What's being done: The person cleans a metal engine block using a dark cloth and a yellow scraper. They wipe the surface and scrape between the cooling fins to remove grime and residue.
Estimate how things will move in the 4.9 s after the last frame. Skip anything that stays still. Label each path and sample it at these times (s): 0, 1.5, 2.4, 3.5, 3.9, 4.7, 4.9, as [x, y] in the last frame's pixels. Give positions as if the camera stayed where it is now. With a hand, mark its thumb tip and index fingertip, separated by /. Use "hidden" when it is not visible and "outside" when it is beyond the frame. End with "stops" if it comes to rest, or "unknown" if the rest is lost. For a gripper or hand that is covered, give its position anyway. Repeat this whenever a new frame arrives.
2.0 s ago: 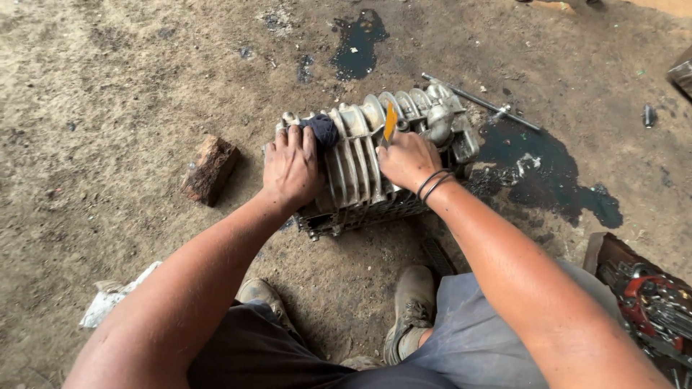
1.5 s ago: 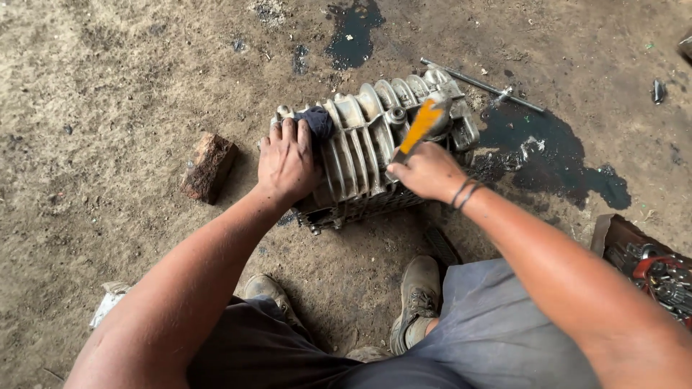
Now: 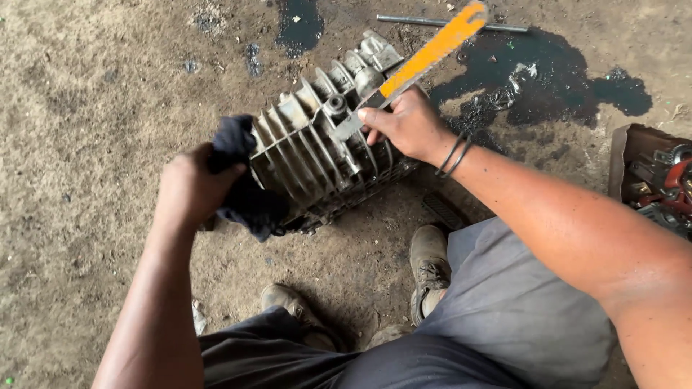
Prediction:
dark navy cloth: [242, 178] [254, 162] [259, 161] [260, 159] [259, 154] stops
yellow scraper blade: [414, 69] [351, 111] [342, 96] [337, 94] [334, 98] [297, 77] [303, 67]
left hand: [238, 170]/[219, 158] [258, 178]/[230, 152] [262, 180]/[232, 156] [262, 179]/[229, 156] [264, 175]/[230, 154] [243, 166]/[232, 146] [242, 159]/[230, 141]
right hand: [362, 114]/[367, 129] [325, 141]/[333, 152] [324, 124]/[333, 145] [314, 115]/[328, 135] [307, 108]/[316, 113] [303, 96]/[316, 88] [304, 93]/[315, 101]

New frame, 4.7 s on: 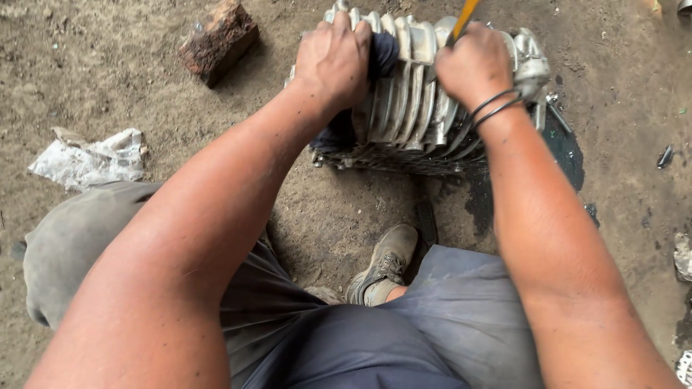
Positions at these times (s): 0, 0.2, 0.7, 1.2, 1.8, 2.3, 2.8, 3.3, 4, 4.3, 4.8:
dark navy cloth: [370, 67] [372, 62] [367, 54] [367, 49] [368, 45] [365, 45] [367, 44] [369, 45] [370, 50] [375, 46] [380, 52]
yellow scraper blade: [462, 22] [477, 17] [499, 30] [492, 33] outside [482, 55] [481, 66] [461, 120] [460, 95] [481, 103] [425, 129]
left hand: [351, 65]/[353, 35] [356, 57]/[357, 29] [340, 58]/[342, 29] [341, 46]/[344, 21] [351, 60]/[348, 20] [339, 52]/[340, 19] [348, 51]/[341, 17] [358, 59]/[340, 12] [357, 63]/[345, 15] [366, 67]/[355, 24] [374, 71]/[357, 27]
right hand: [453, 44]/[465, 46] [454, 41]/[452, 57] [448, 51]/[446, 76] [438, 50]/[435, 73] [426, 36]/[427, 76] [428, 81]/[428, 110] [427, 79]/[425, 102] [417, 103]/[416, 118] [418, 115]/[422, 134] [429, 117]/[434, 124] [417, 128]/[416, 141]

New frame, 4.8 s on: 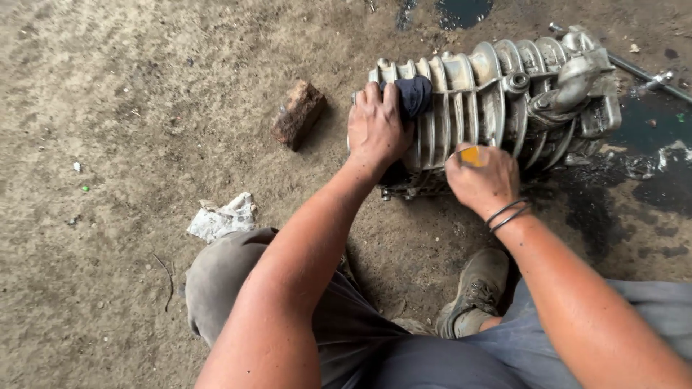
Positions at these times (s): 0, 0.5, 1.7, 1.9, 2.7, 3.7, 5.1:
yellow scraper blade: [468, 157] [519, 121] [489, 121] [518, 113] [475, 114] [479, 112] [490, 101]
left hand: [409, 119]/[388, 90] [404, 119]/[381, 92] [392, 114]/[373, 86] [391, 116]/[372, 87] [394, 114]/[374, 81] [394, 114]/[377, 75] [392, 111]/[376, 75]
right hand: [459, 158]/[462, 169] [455, 153]/[460, 165] [445, 139]/[454, 150] [452, 147]/[457, 159] [446, 146]/[449, 156] [446, 146]/[453, 163] [452, 139]/[455, 157]

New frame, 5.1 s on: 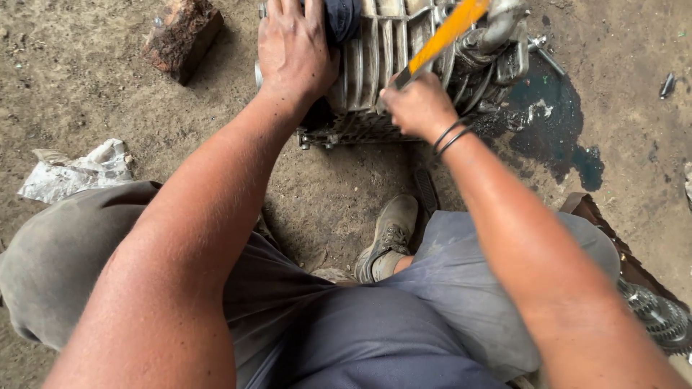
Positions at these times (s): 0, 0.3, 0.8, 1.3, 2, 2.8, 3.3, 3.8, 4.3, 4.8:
dark navy cloth: [338, 24] [338, 25] [341, 26] [340, 24] [335, 27] [339, 20] [336, 23] [339, 26] [297, 75] [297, 75]
yellow scraper blade: [435, 45] [444, 43] [438, 40] [444, 41] [443, 34] [413, 31] [393, 13] [507, 35] [372, 186] [382, 176]
left hand: [326, 44]/outside [325, 45]/outside [326, 44]/outside [324, 39]/[314, 11] [317, 40]/[309, 13] [314, 37]/[310, 2] [319, 36]/[315, 5] [317, 33]/[318, 12] [398, 132]/[369, 124] [383, 157]/[371, 140]
right hand: [391, 87]/[394, 108] [394, 89]/[397, 109] [387, 80]/[389, 98] [385, 83]/[391, 107] [387, 81]/[394, 98] [393, 77]/[400, 99] [397, 65]/[411, 76] [414, 71]/[415, 83] [389, 139]/[387, 131] [388, 158]/[388, 118]

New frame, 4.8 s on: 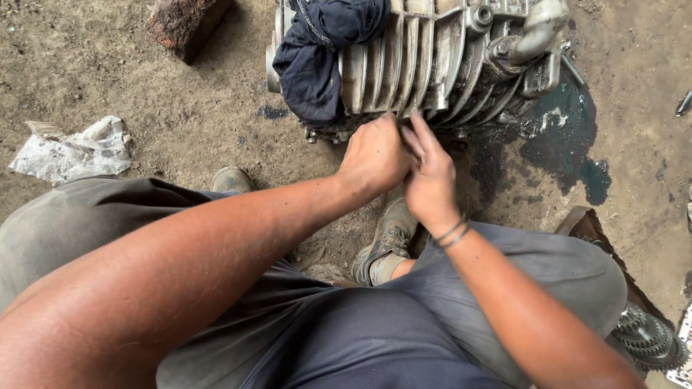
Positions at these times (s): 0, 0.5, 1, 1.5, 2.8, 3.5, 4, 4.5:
yellow scraper blade: [398, 173] [384, 182] [372, 190] [375, 189] [363, 187] [356, 187] [353, 197] [363, 202]
left hand: [400, 153]/[389, 134] [381, 152]/[382, 136] [383, 152]/[384, 141] [400, 138]/[404, 129] [391, 124]/[387, 129] [388, 137]/[387, 130] [411, 124]/[406, 126] [379, 141]/[378, 139]
right hand: [406, 155]/[411, 112] [363, 191]/[352, 195] [361, 190]/[352, 189] [371, 188]/[361, 185] [353, 184]/[342, 184] [352, 184]/[342, 177] [365, 180]/[357, 183] [354, 192]/[342, 193]

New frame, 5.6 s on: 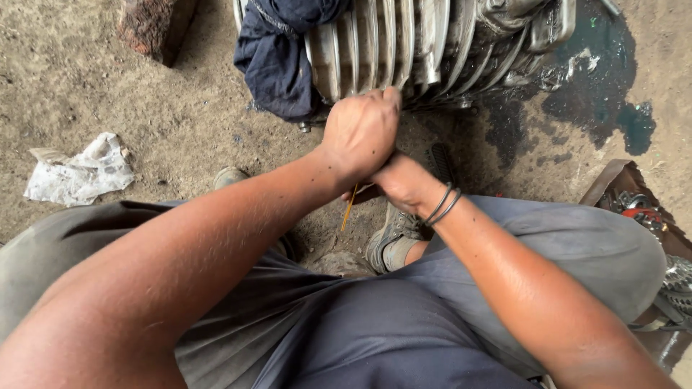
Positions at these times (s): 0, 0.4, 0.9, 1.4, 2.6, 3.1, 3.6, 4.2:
left hand: [379, 114]/[380, 106] [374, 113]/[373, 105] [383, 113]/[382, 98] [374, 110]/[374, 103] [363, 100]/[371, 101] [370, 100]/[373, 99] [381, 88]/[376, 93] [392, 104]/[388, 106]
right hand: [348, 171]/[339, 177] [354, 171]/[346, 177] [356, 166]/[344, 167] [352, 171]/[345, 182] [351, 166]/[342, 175] [356, 158]/[346, 172] [355, 157]/[346, 168] [364, 164]/[354, 174]

